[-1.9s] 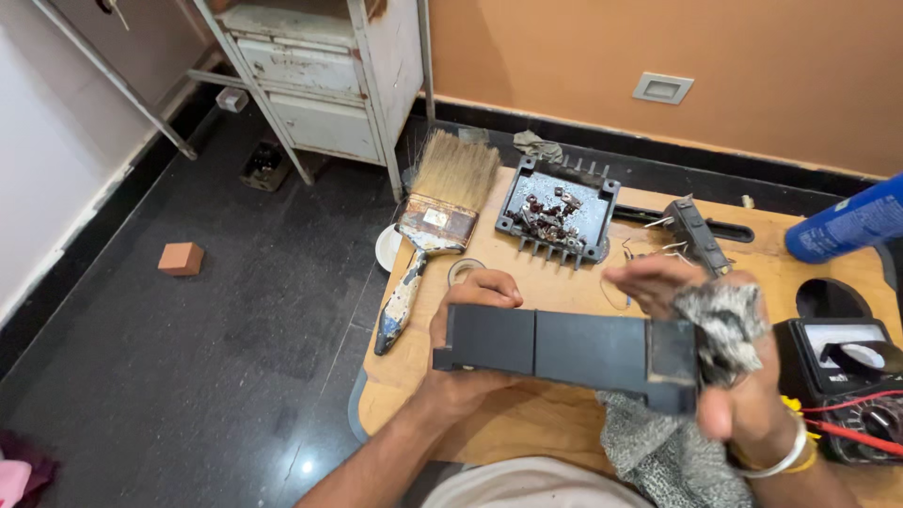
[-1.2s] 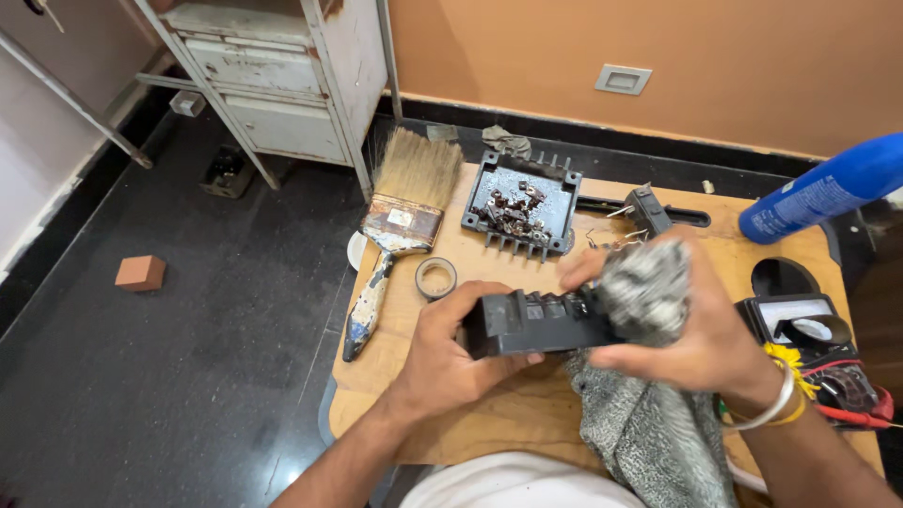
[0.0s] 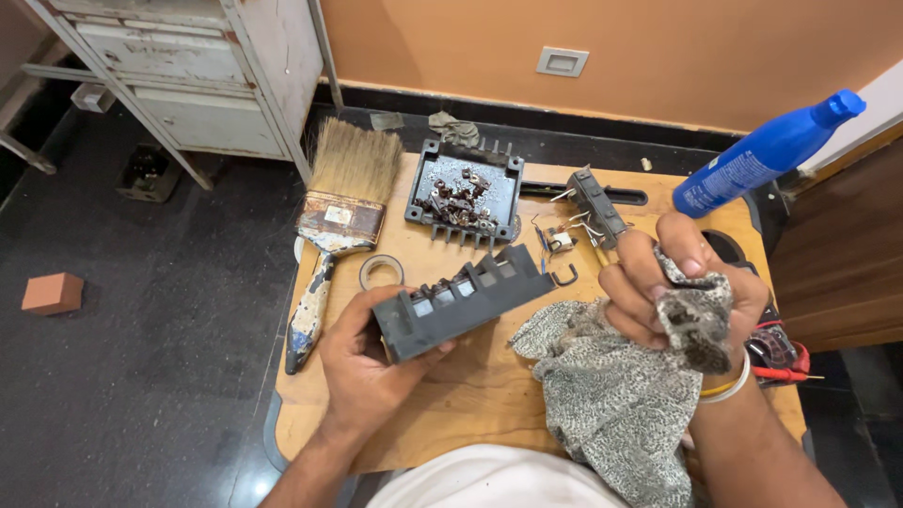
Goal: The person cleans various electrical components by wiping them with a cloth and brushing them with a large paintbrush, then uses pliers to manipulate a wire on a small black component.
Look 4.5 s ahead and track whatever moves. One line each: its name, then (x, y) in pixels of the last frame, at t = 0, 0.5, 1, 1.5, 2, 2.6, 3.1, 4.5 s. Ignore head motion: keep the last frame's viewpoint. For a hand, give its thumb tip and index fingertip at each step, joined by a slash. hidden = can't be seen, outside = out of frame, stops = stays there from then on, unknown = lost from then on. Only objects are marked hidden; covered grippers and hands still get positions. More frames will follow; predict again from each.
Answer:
black plastic terminal housing: (461, 303) (473, 326) (478, 319) (480, 313) (486, 320) (500, 320) (500, 320) (504, 313)
grey speckled cloth: (621, 388) (558, 440) (563, 412) (569, 403) (571, 400) (565, 412) (609, 385) (593, 385)
left hand: (448, 344)/(411, 292) (471, 352)/(440, 309) (468, 351)/(438, 308) (468, 350)/(435, 309) (476, 362)/(445, 317) (486, 371)/(461, 316) (479, 364)/(451, 309) (492, 362)/(461, 308)
right hand: (713, 265)/(705, 272) (524, 337)/(493, 284) (548, 292)/(511, 248) (573, 284)/(514, 246) (579, 294)/(540, 261) (570, 324)/(525, 294) (638, 294)/(600, 277) (641, 282)/(607, 254)

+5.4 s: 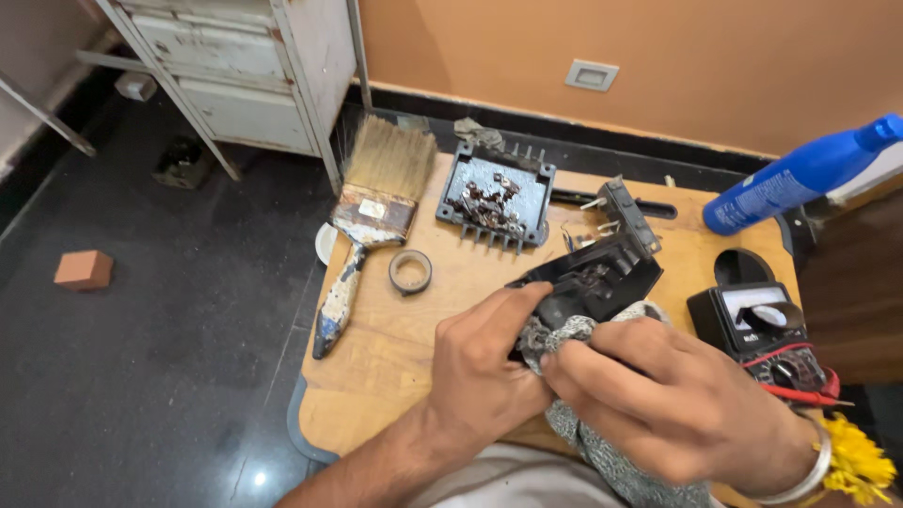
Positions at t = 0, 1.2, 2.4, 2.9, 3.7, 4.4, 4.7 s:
black plastic terminal housing: (581, 294) (586, 320) (606, 338) (599, 335) (603, 341) (598, 345) (591, 335)
grey speckled cloth: (600, 416) (641, 409) (667, 410) (645, 406) (646, 408) (642, 412) (637, 407)
left hand: (552, 347)/(546, 288) (582, 354)/(580, 315) (579, 377)/(603, 312) (580, 367)/(596, 301) (583, 364)/(585, 326) (577, 370)/(561, 338) (577, 360)/(564, 329)
right hand: (589, 404)/(560, 358) (632, 301)/(611, 272) (684, 295)/(661, 257) (693, 359)/(630, 323) (715, 404)/(637, 337) (713, 375)/(635, 333) (700, 362)/(632, 329)

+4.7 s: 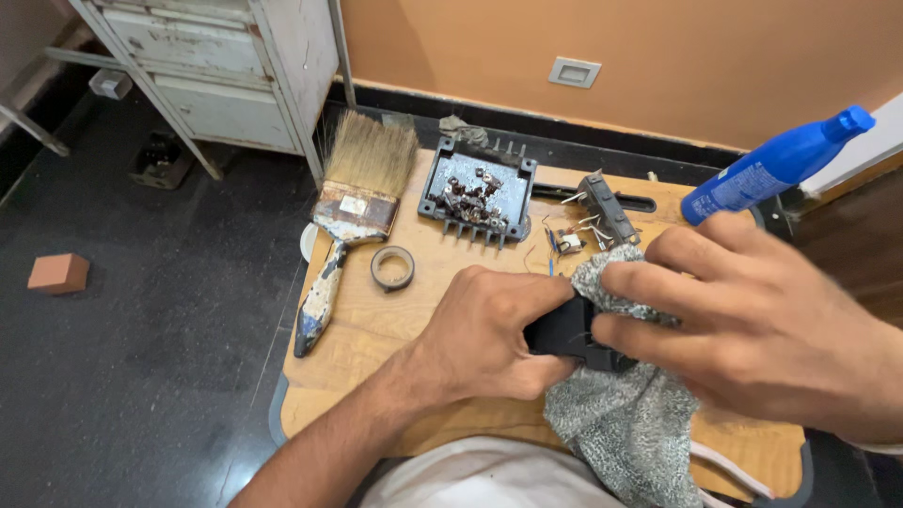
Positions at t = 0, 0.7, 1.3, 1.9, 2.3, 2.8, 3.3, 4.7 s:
black plastic terminal housing: (576, 332) (599, 338) (584, 341) (578, 349) (576, 342) (599, 312) (618, 306) (591, 295)
grey speckled cloth: (621, 402) (657, 398) (646, 400) (643, 401) (640, 403) (636, 401) (665, 382) (642, 331)
left hand: (562, 357)/(549, 326) (562, 369)/(590, 318) (561, 361)/(547, 331) (568, 367)/(562, 331) (573, 365)/(565, 326) (595, 340)/(569, 293) (601, 338)/(599, 287) (580, 325)/(562, 294)
right hand: (682, 357)/(615, 325) (678, 296)/(620, 267) (690, 347)/(620, 318) (670, 344)/(598, 331) (637, 353)/(606, 322) (628, 316)/(607, 261) (726, 303)/(713, 265) (597, 248)/(616, 189)

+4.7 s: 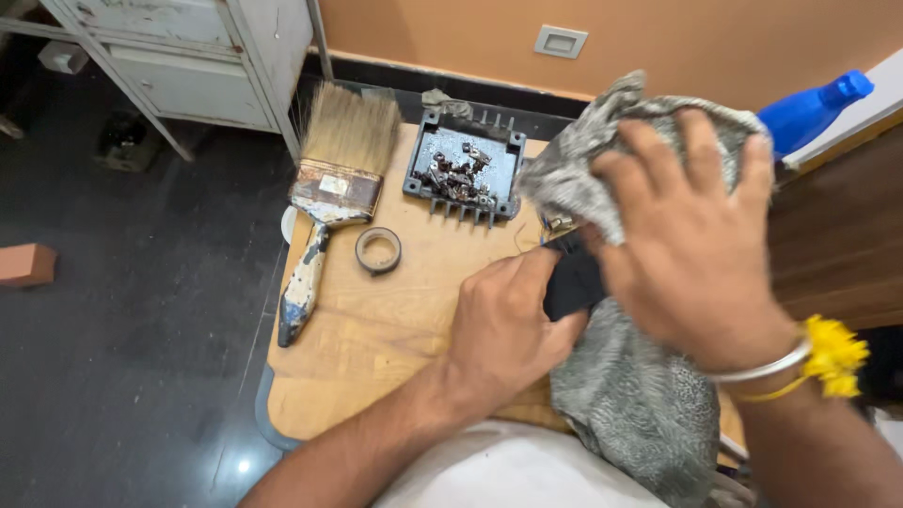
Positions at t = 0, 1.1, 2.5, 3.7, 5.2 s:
black plastic terminal housing: (581, 275) (560, 283) (549, 300) hidden (490, 293)
grey speckled cloth: (635, 310) (649, 336) (668, 253) (556, 316) (688, 329)
left hand: (571, 307)/(552, 275) (535, 321)/(512, 276) (500, 352)/(494, 288) (557, 361)/(563, 321) (511, 337)/(520, 295)
right hand: (588, 227)/(607, 164) (618, 195)/(583, 185) (778, 213)/(765, 173) (541, 343)/(608, 346) (812, 234)/(749, 211)

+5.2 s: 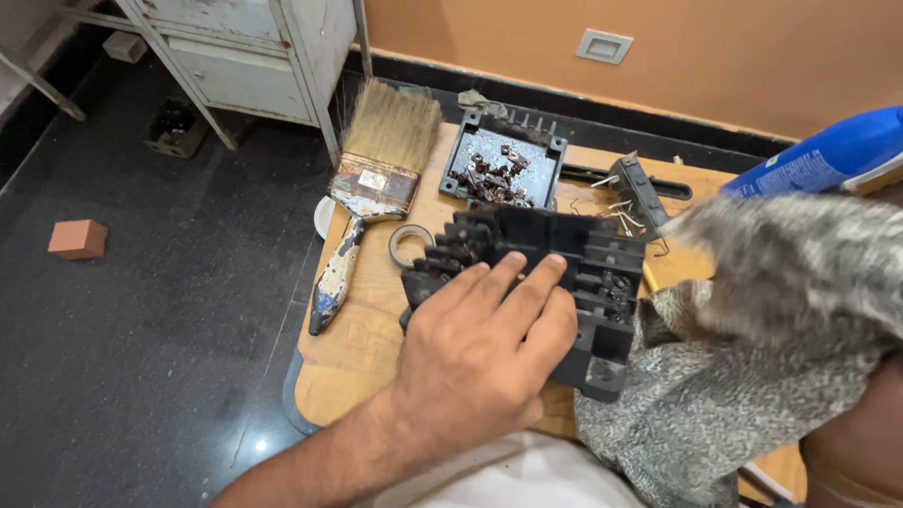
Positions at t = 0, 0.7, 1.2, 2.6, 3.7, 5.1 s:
black plastic terminal housing: (525, 294) (511, 253) (522, 237) (517, 184) (587, 234) (567, 283)
grey speckled cloth: (727, 346) (694, 367) (626, 391) (613, 398) (617, 404) (670, 399)
left hand: (543, 339)/(555, 297) (516, 301)/(539, 262) (532, 286)/(556, 237) (562, 243)/(563, 223) (562, 292)/(558, 247) (556, 335)/(544, 292)
right hand: (874, 256)/(802, 228) (794, 270)/(748, 231) (633, 338)/(626, 283) (602, 316)/(594, 277) (592, 319)/(620, 293) (653, 305)/(665, 241)

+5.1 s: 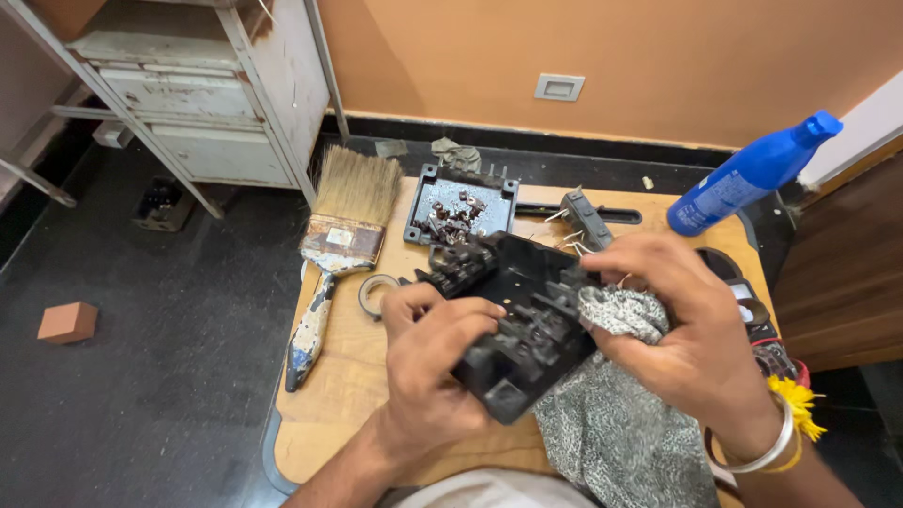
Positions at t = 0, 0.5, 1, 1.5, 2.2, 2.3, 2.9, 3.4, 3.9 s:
black plastic terminal housing: (515, 317) (490, 319) (495, 309) (522, 326) (494, 320) (494, 318) (505, 305) (505, 298) (484, 293)
grey speckled cloth: (621, 416) (633, 437) (637, 430) (634, 416) (613, 352) (612, 353) (618, 408) (611, 388) (628, 379)
left hand: (514, 366)/(492, 329) (501, 377)/(510, 378) (495, 361)/(504, 368) (499, 363)/(462, 327) (469, 342)/(455, 311) (469, 339)/(456, 313) (549, 360)/(507, 289) (540, 336)/(513, 267) (519, 331)/(463, 267)
right hand: (598, 329)/(596, 269) (588, 362)/(601, 340) (626, 343)/(640, 307) (683, 305)/(666, 300) (512, 383)/(483, 341) (506, 396)/(474, 354) (607, 300)/(571, 269) (597, 252)/(576, 231) (670, 295)/(659, 267)

